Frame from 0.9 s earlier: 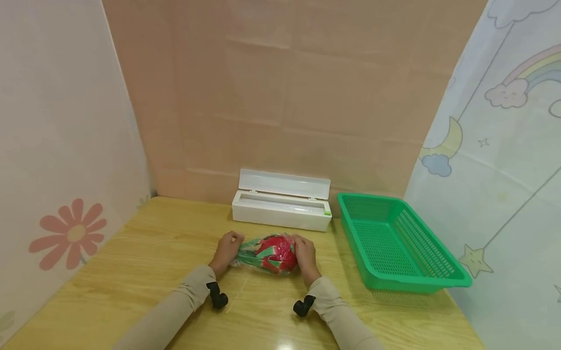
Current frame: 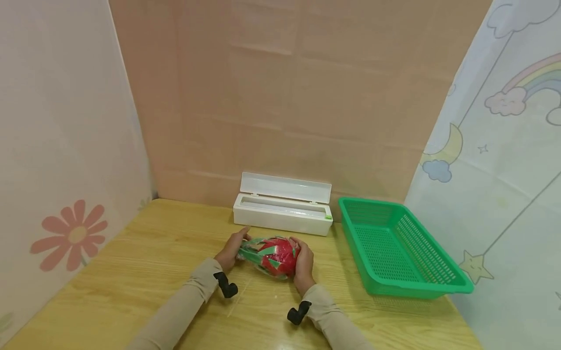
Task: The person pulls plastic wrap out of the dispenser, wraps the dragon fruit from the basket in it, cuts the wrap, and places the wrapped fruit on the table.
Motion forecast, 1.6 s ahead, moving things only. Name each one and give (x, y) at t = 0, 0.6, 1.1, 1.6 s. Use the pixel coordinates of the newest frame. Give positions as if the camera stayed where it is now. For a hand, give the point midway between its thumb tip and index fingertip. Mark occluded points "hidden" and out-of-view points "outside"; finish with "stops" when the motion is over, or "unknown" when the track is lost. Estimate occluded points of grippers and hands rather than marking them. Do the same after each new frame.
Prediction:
left hand: (254, 236) (258, 234) (255, 233) (265, 228)
right hand: (298, 241) (295, 236) (304, 232) (294, 231)

